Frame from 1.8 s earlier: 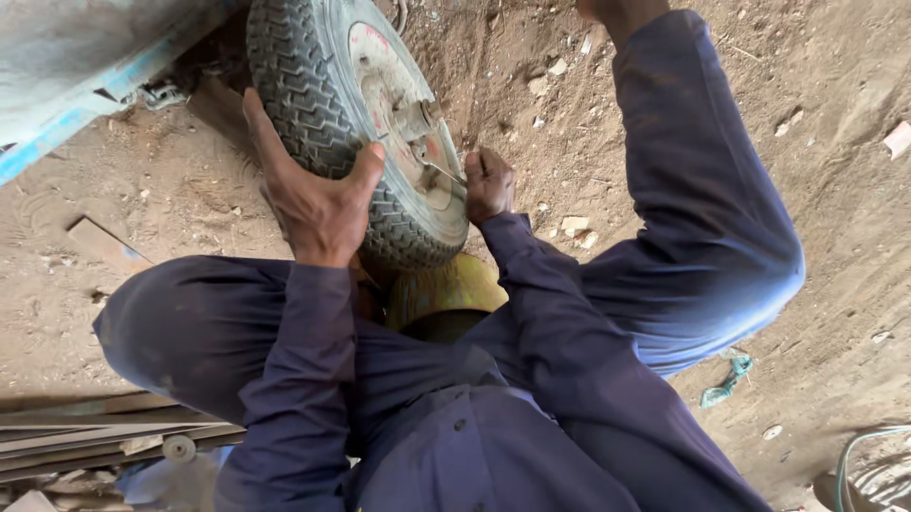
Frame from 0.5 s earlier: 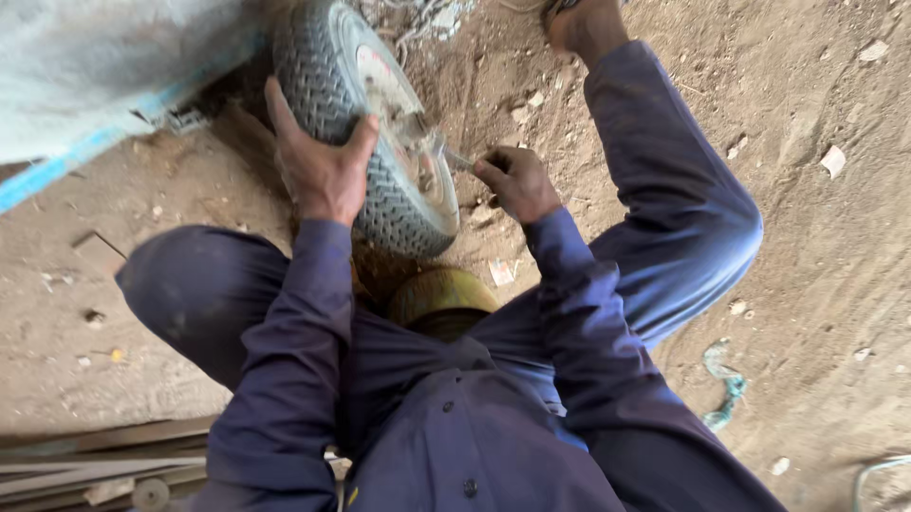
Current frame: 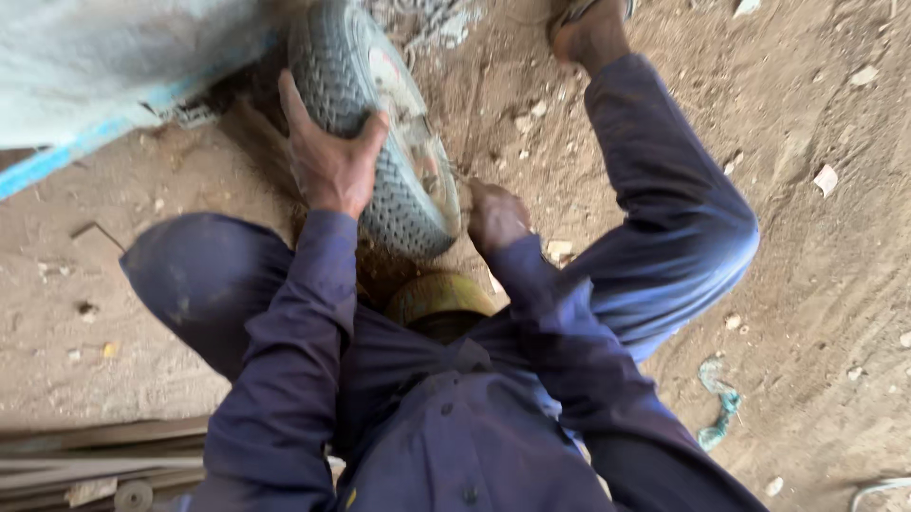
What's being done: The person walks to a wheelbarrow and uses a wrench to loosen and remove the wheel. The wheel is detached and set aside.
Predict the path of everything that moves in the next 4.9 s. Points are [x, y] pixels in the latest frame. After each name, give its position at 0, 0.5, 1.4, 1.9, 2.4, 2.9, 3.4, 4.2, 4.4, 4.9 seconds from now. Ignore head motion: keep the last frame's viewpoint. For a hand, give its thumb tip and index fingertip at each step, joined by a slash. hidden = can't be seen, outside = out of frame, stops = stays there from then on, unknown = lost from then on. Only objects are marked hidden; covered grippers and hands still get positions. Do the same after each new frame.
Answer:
wheelbarrow wheel with treaded tire: [373, 125] [368, 89] [373, 105] [373, 119] [372, 116] [377, 113] [386, 102] [384, 80] [378, 81] [377, 81]
metal wrench: [458, 176] [469, 109] [459, 121] [442, 173] [432, 179] [431, 171] [432, 154] [458, 147] [442, 151] [437, 154]
left hand: [383, 105]/[273, 59] [379, 93]/[267, 40] [393, 108]/[277, 60] [384, 106]/[275, 63] [386, 106]/[275, 61] [390, 108]/[282, 60] [398, 108]/[292, 56] [366, 78]/[276, 43] [367, 75]/[274, 44] [373, 68]/[275, 34]
right hand: [487, 191]/[469, 171] [485, 169]/[479, 163] [476, 177]/[470, 158] [468, 192]/[462, 194] [443, 191]/[452, 189] [439, 181]/[438, 195] [432, 163]/[440, 187] [469, 159]/[469, 155] [458, 164]/[456, 157] [450, 163]/[443, 154]

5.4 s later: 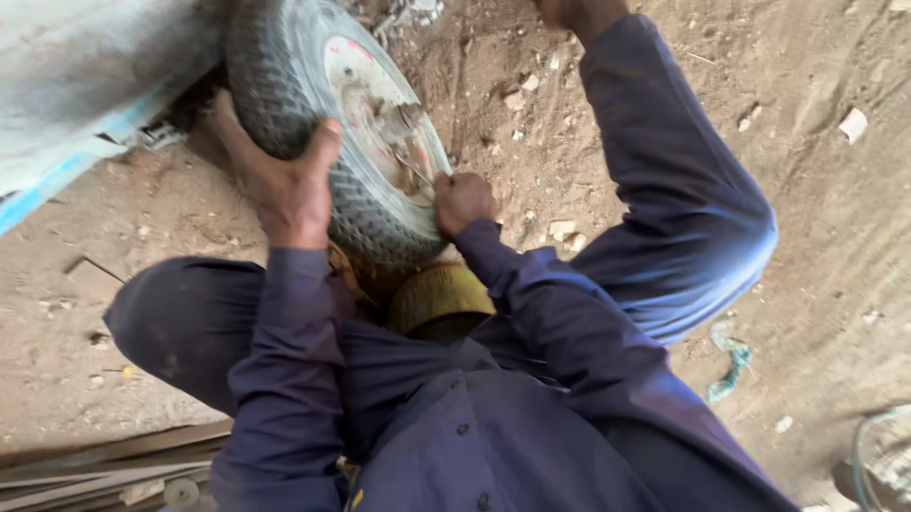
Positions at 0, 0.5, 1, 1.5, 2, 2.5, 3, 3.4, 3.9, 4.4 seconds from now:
wheelbarrow wheel with treaded tire: [340, 128] [347, 129] [351, 114] [343, 136] [338, 135] [335, 155] [330, 142] [331, 153] [329, 145] [332, 157]
metal wrench: [420, 175] [428, 181] [421, 137] [435, 147] [479, 74] [435, 157] [467, 106] [405, 159] [377, 147] [370, 139]
left hand: [328, 119]/[209, 90] [341, 137]/[238, 89] [346, 108]/[231, 73] [339, 124]/[220, 81] [336, 119]/[216, 73] [334, 121]/[211, 81] [333, 130]/[216, 93] [330, 116]/[207, 82] [332, 121]/[211, 83] [344, 129]/[219, 82]
right hand: [442, 168]/[447, 191] [446, 168]/[447, 191] [439, 137]/[451, 161] [451, 105]/[470, 130] [498, 42]/[522, 77] [455, 163]/[458, 176] [455, 175]/[456, 156] [432, 165]/[428, 171] [411, 158]/[415, 170] [395, 138]/[396, 140]

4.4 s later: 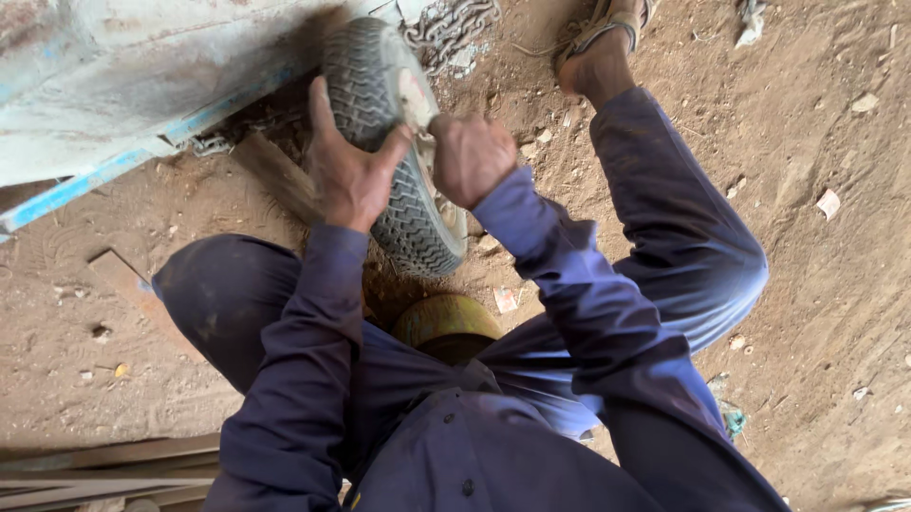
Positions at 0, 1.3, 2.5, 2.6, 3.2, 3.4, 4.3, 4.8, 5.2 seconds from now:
wheelbarrow wheel with treaded tire: [393, 145] [463, 159] [430, 173] [435, 157] [441, 132] [434, 141] [413, 122] [403, 119] [410, 131]
metal wrench: [427, 135] [479, 200] [463, 212] [467, 201] [468, 193] [468, 193] [498, 127] [471, 163] [483, 179]
left hand: [410, 119]/[309, 67] [477, 211]/[413, 148] [452, 229]/[379, 209] [458, 225]/[383, 204] [470, 207]/[394, 177] [459, 196]/[386, 174] [380, 80]/[321, 88] [373, 84]/[308, 89] [383, 80]/[303, 88]
right hand: [450, 137]/[449, 139] [493, 236]/[493, 230] [468, 213]/[475, 241] [471, 211]/[476, 238] [478, 206]/[478, 232] [470, 206]/[481, 221] [519, 160]/[504, 156] [493, 174]/[486, 171] [506, 179]/[500, 179]

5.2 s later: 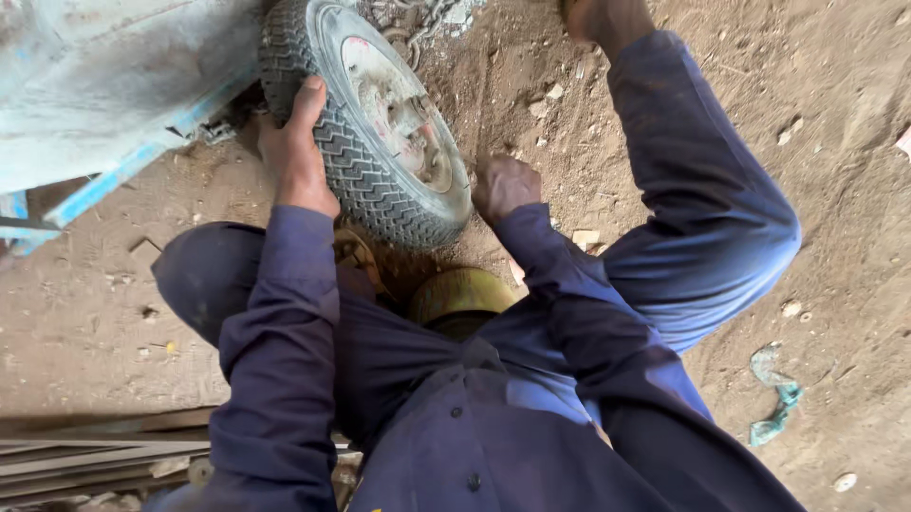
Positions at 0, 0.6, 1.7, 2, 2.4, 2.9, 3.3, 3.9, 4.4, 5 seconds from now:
wheelbarrow wheel with treaded tire: [367, 122] [364, 120] [362, 123] [362, 123] [364, 128] [370, 122] [366, 109] [354, 139] [360, 120] [360, 110]
metal wrench: [464, 164] [460, 165] [438, 161] [437, 159] [435, 161] [446, 182] [434, 179] [420, 174] [437, 170] [445, 160]
left hand: [315, 74]/[256, 88] [314, 75]/[274, 81] [323, 88]/[276, 96] [324, 83]/[285, 88] [327, 86]/[290, 88] [330, 80]/[282, 98] [333, 89]/[290, 100] [367, 172]/[288, 170] [362, 150]/[286, 145] [354, 142]/[284, 134]
right hand: [488, 162]/[483, 163] [490, 173]/[492, 182] [445, 176]/[450, 187] [447, 173]/[452, 188] [449, 174]/[457, 195] [443, 163]/[444, 173] [451, 162]/[458, 174] [424, 185]/[437, 193] [441, 175]/[453, 191] [441, 161]/[474, 164]

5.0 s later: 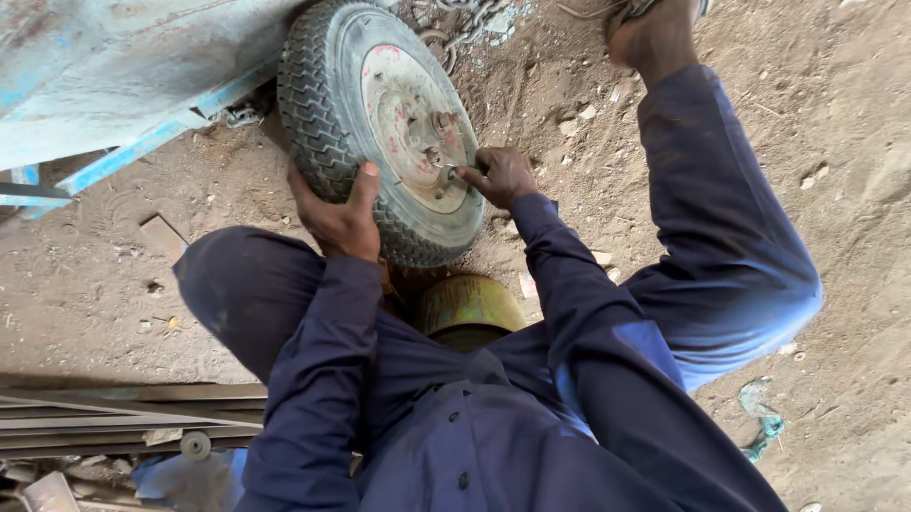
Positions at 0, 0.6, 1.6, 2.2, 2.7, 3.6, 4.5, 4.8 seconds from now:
wheelbarrow wheel with treaded tire: [382, 132] [370, 152] [377, 150] [370, 147] [394, 150] [456, 128] [465, 127] [467, 134]
metal wrench: [461, 172] [473, 166] [467, 172] [458, 134] [490, 87] [537, 78] [549, 71] [553, 74]
left hand: [373, 168]/[301, 148] [381, 177]/[304, 147] [378, 172]/[299, 145] [382, 172]/[301, 148] [455, 165]/[338, 115] [496, 262]/[454, 195] [408, 189]/[401, 169] [417, 156]/[420, 147]
right hand: [457, 174]/[490, 179] [477, 178]/[502, 182] [486, 186]/[494, 194] [489, 164]/[481, 151] [448, 140]/[469, 100] [463, 139]/[531, 93] [473, 142]/[535, 96] [475, 145]/[537, 97]

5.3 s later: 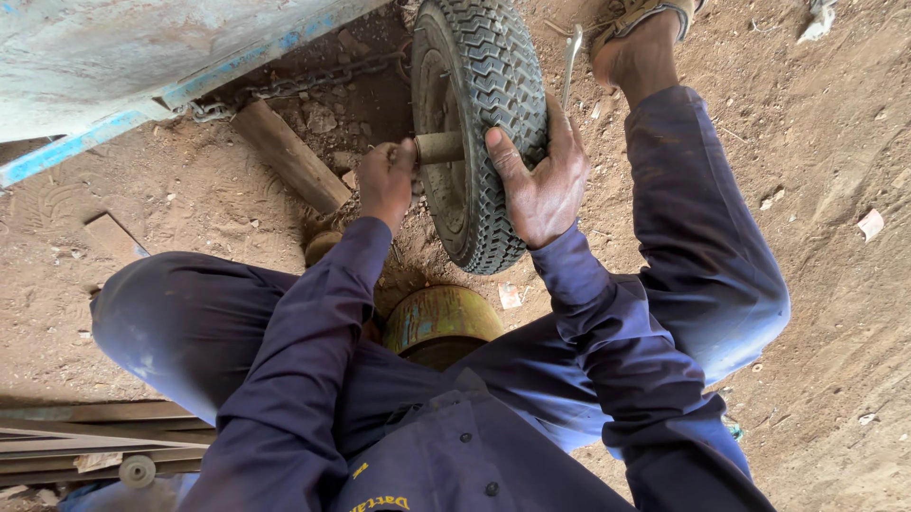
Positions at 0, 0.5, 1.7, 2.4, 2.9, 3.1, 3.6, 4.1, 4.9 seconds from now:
wheelbarrow wheel with treaded tire: [477, 131] [477, 131] [465, 122] [467, 109] [464, 152] [467, 174] [485, 188] [433, 220] [403, 171]
metal wrench: [568, 74] [567, 70] [537, 59] [517, 38] [526, 69] [569, 93] [591, 106] hidden hidden
left hand: [408, 144]/[413, 159] [390, 129]/[406, 165] [412, 162]/[401, 134] [475, 168]/[483, 132] [472, 157]/[474, 159] [523, 219]/[454, 163] [529, 255]/[477, 177] [448, 232]/[354, 174] [407, 192]/[306, 120]
right hand: [487, 137]/[544, 93] [486, 134]/[543, 89] [486, 116]/[528, 83] [491, 95]/[535, 41] [479, 119]/[515, 93] [504, 115]/[533, 102] [524, 117]/[533, 115] [558, 222]/[548, 193] [456, 257]/[473, 251]

